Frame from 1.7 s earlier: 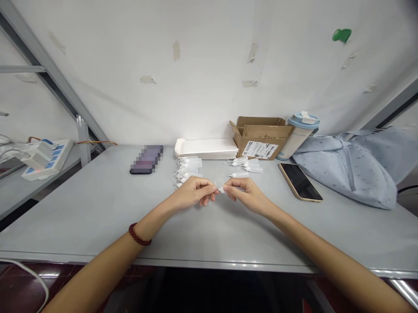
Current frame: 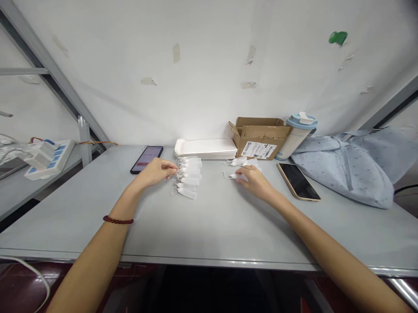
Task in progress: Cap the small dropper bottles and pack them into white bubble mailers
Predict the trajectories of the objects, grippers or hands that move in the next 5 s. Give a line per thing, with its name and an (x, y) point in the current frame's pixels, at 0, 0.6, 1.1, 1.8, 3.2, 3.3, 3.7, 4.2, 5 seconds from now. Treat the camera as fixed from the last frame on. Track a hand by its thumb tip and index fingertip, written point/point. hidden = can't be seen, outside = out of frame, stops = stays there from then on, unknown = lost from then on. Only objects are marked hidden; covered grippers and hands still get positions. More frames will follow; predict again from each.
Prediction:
small translucent dropper bottle: (239, 177) (226, 181) (225, 183) (224, 184) (224, 186) (223, 186) (221, 191) stops
left hand: (177, 171)/(179, 171) (204, 175)/(206, 176) (207, 180)/(206, 182) (208, 181)/(208, 185) (211, 186)/(207, 193) (212, 186)/(208, 194) (210, 193)/(210, 198) (210, 197)/(210, 204) (210, 194)/(211, 198)
right hand: (238, 179)/(235, 176) (227, 184)/(223, 179) (225, 187)/(220, 181) (225, 188)/(220, 182) (225, 191)/(219, 184) (225, 191)/(219, 185) (224, 195)/(216, 190) stops

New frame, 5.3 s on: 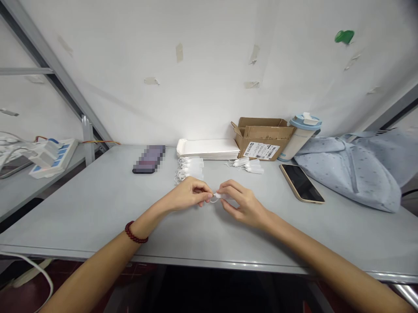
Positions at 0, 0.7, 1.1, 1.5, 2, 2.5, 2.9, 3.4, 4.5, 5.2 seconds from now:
small translucent dropper bottle: (222, 197) (222, 195) (208, 172) (191, 181) (191, 186) stops
small translucent dropper bottle: (255, 170) (255, 170) (255, 170) (255, 170) (252, 171) (247, 172) (221, 184) (222, 186) (222, 189) (221, 198)
left hand: (213, 196)/(213, 201) (213, 196)/(214, 198) (195, 173)/(191, 182) (181, 177)/(176, 185) (182, 183)/(176, 190) (188, 175)/(180, 188) (204, 180)/(205, 188) (209, 183)/(206, 190) (211, 187)/(210, 193) (211, 197)/(210, 204)
right hand: (224, 199)/(217, 196) (223, 198)/(216, 193) (227, 184)/(227, 175) (250, 174)/(248, 166) (252, 174)/(251, 167) (245, 174)/(244, 173) (228, 181)/(224, 187) (224, 184)/(218, 191) (223, 186)/(216, 192) (219, 192)/(215, 199)

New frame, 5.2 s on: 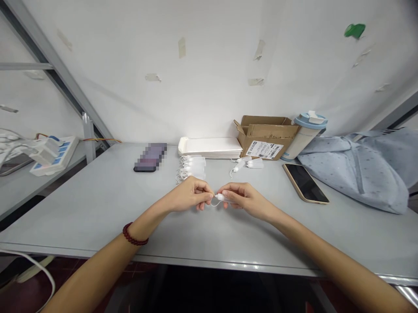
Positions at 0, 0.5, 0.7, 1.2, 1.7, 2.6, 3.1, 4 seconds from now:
small translucent dropper bottle: (225, 198) (227, 194) (227, 193) (224, 199) (192, 171) (194, 173) (194, 173) hidden
small translucent dropper bottle: (239, 165) (239, 165) (239, 165) (239, 165) (238, 168) (243, 175) (246, 178) (230, 190)
left hand: (214, 197)/(213, 204) (213, 186)/(210, 198) (215, 189)/(211, 198) (217, 196)/(213, 201) (183, 169)/(177, 175) (183, 164)/(180, 168) (185, 162)/(181, 169) (213, 182)/(214, 177)
right hand: (222, 192)/(218, 199) (224, 187)/(220, 196) (225, 187)/(220, 196) (221, 192)/(217, 198) (235, 177)/(233, 166) (237, 176)/(237, 178) (247, 179)/(238, 173) (227, 193)/(223, 192)

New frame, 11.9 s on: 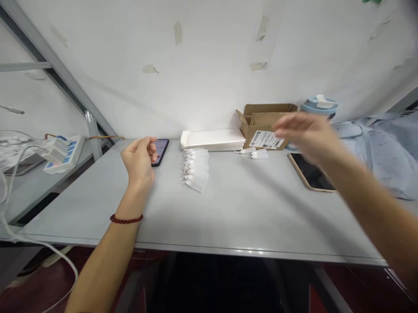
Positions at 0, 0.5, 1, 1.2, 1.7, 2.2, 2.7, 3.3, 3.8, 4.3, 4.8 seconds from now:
small translucent dropper bottle: (259, 155) (259, 155) (238, 185) (239, 186) (241, 183) (239, 181) (245, 174) (244, 175) (248, 173) (241, 187) (237, 190)
left hand: (151, 138)/(155, 141) (178, 147)/(183, 152) (214, 165)/(218, 160) (215, 167)/(217, 163) (222, 181)/(223, 189) (222, 188)/(225, 191) (222, 178)/(227, 178) (223, 183)/(236, 170) (220, 179)/(234, 173) (213, 164)/(220, 160) (218, 170)/(221, 172)
right hand: (270, 135)/(269, 135) (257, 161)/(254, 158) (236, 176)/(229, 174) (237, 177)/(230, 175) (240, 175)/(232, 171) (240, 174)/(234, 170) (247, 168)/(240, 164) (248, 172)/(245, 163) (251, 167)/(247, 161) (241, 179)/(235, 174) (235, 181)/(229, 178)

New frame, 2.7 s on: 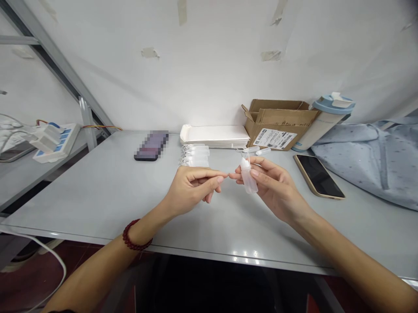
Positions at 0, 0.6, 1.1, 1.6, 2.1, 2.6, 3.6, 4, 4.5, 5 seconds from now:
small translucent dropper bottle: (249, 177) (248, 178) (252, 175) (243, 191) (239, 193) (242, 195) (241, 193) (240, 195) stops
left hand: (223, 179)/(228, 179) (224, 184)/(240, 171) (221, 180)/(236, 175) (214, 163)/(221, 159) (220, 170)/(222, 172) (220, 170)/(223, 174) (221, 171)/(223, 174) (222, 172)/(224, 176) (227, 178)/(228, 182) (228, 179)/(228, 186)
right hand: (252, 170)/(245, 164) (254, 174)/(250, 163) (257, 169)/(252, 162) (245, 182)/(238, 176) (238, 183)/(231, 179) (235, 195)/(227, 180) (233, 198)/(222, 182) (230, 203)/(220, 188) (230, 198)/(215, 192) (229, 200)/(215, 195)

